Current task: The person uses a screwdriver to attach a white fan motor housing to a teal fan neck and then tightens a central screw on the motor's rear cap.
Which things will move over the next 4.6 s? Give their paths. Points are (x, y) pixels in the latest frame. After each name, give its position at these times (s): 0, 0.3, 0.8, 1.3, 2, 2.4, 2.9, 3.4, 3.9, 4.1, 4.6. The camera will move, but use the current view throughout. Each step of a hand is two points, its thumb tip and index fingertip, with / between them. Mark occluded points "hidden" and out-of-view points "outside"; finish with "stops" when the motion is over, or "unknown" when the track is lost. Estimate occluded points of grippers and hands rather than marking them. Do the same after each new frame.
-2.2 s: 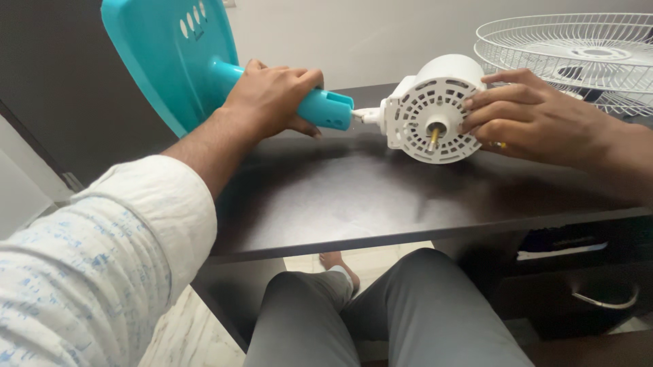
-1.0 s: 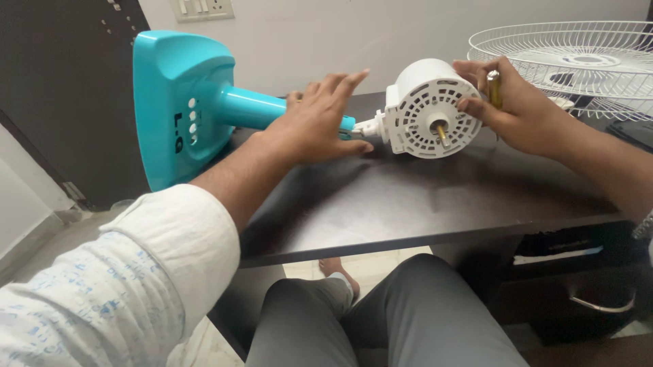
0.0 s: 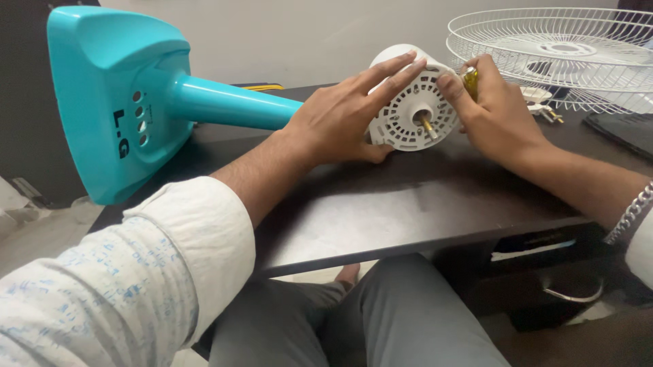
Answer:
white fan motor housing: (413, 101) (411, 96) (406, 84) (403, 88) (402, 63) (401, 58) (395, 60) (399, 65) stops
yellow screwdriver: (470, 84) (475, 76) (479, 87) (485, 86) (519, 81) (516, 50) (508, 55) (497, 39) (476, 42) (474, 28) (457, 39)
left hand: (381, 152)/(422, 59) (386, 145)/(420, 51) (382, 139)/(399, 42) (392, 139)/(400, 37) (386, 117)/(380, 3) (385, 112)/(374, 5) (380, 114)/(371, 7) (384, 118)/(376, 14) (383, 119)/(379, 17) stops
right hand: (442, 79)/(460, 86) (442, 69)/(462, 78) (446, 80)/(448, 63) (442, 84)/(440, 66) (554, 35)/(507, 71) (508, 32)/(517, 47) (480, 52)/(500, 53) (477, 37)/(491, 39) (441, 38)/(472, 33) (450, 27)/(469, 20) (461, 27)/(474, 72)

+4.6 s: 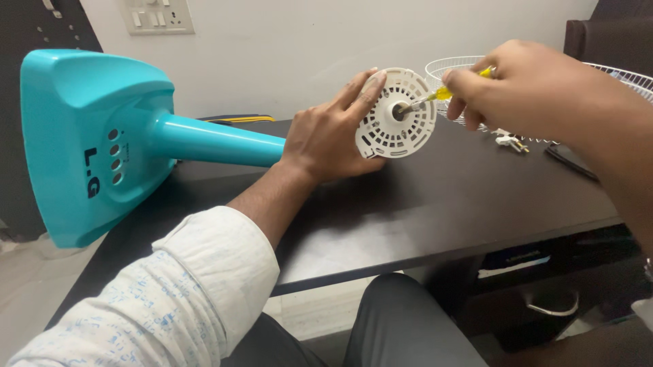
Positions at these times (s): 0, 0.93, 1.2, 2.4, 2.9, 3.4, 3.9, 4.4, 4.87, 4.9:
yellow screwdriver: (449, 91) (461, 86) (455, 92) (461, 78) (452, 89) (436, 90) (445, 77) (444, 72) stops
right hand: (452, 82)/(465, 119) (441, 101)/(460, 81) (457, 101)/(449, 93) (446, 78)/(464, 40) (425, 101)/(441, 39) (433, 96)/(421, 60) (458, 65)/(465, 41) (461, 70)/(460, 48) (464, 69)/(468, 52) (465, 67)/(468, 51)

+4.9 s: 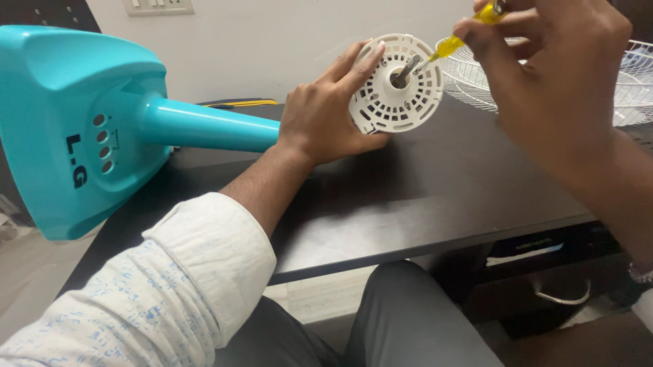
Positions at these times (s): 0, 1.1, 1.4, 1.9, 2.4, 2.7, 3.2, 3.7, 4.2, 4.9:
yellow screwdriver: (459, 39) (468, 43) (465, 40) (455, 40) (459, 61) (461, 50) (457, 46) (453, 49) (439, 71) (440, 84)
right hand: (481, 35)/(486, 15) (475, 41)/(484, 17) (469, 49)/(481, 19) (440, 55)/(455, 14) (457, 75)/(475, 31) (481, 65)/(484, 40) (465, 63)/(472, 39) (472, 61)/(479, 29) (445, 84)/(447, 54) (435, 106)/(444, 76)

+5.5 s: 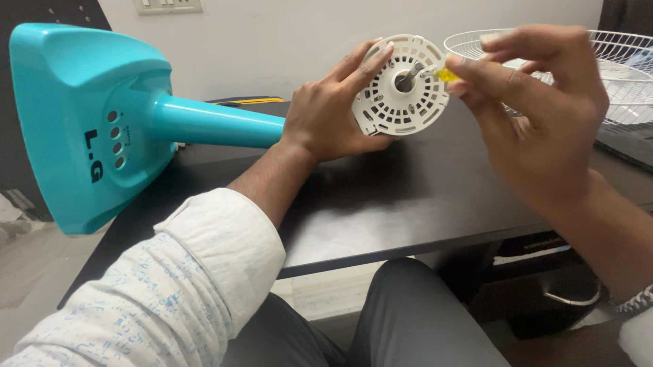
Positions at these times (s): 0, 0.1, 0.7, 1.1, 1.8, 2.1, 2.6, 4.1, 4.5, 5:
yellow screwdriver: (448, 74) (449, 76) (443, 74) (447, 57) (446, 49) (446, 56) (447, 63) (447, 42) (456, 39) (449, 49)
right hand: (455, 93)/(457, 68) (463, 90)/(463, 64) (447, 92)/(450, 60) (432, 65)/(442, 23) (423, 55)/(433, 20) (444, 60)/(450, 23) (456, 72)/(452, 31) (440, 40)/outside (466, 33)/outside (452, 41)/(461, 4)

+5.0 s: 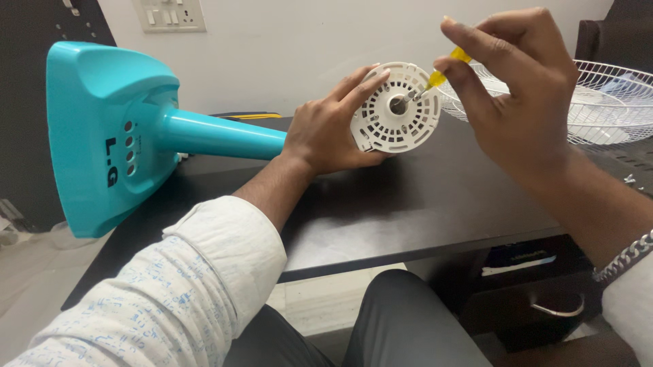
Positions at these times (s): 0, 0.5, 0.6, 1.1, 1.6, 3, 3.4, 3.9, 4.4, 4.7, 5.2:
yellow screwdriver: (442, 72) (439, 76) (442, 72) (441, 76) (440, 69) (441, 78) (463, 69) (455, 92) (446, 89) (446, 91) (448, 85)
right hand: (445, 65)/(452, 34) (446, 60)/(444, 34) (458, 51)/(450, 23) (452, 67)/(449, 23) (455, 73)/(447, 50) (434, 81)/(438, 33) (493, 61)/(485, 37) (415, 112)/(426, 88) (411, 105)/(418, 93) (416, 104)/(419, 94) (413, 108)/(428, 85)

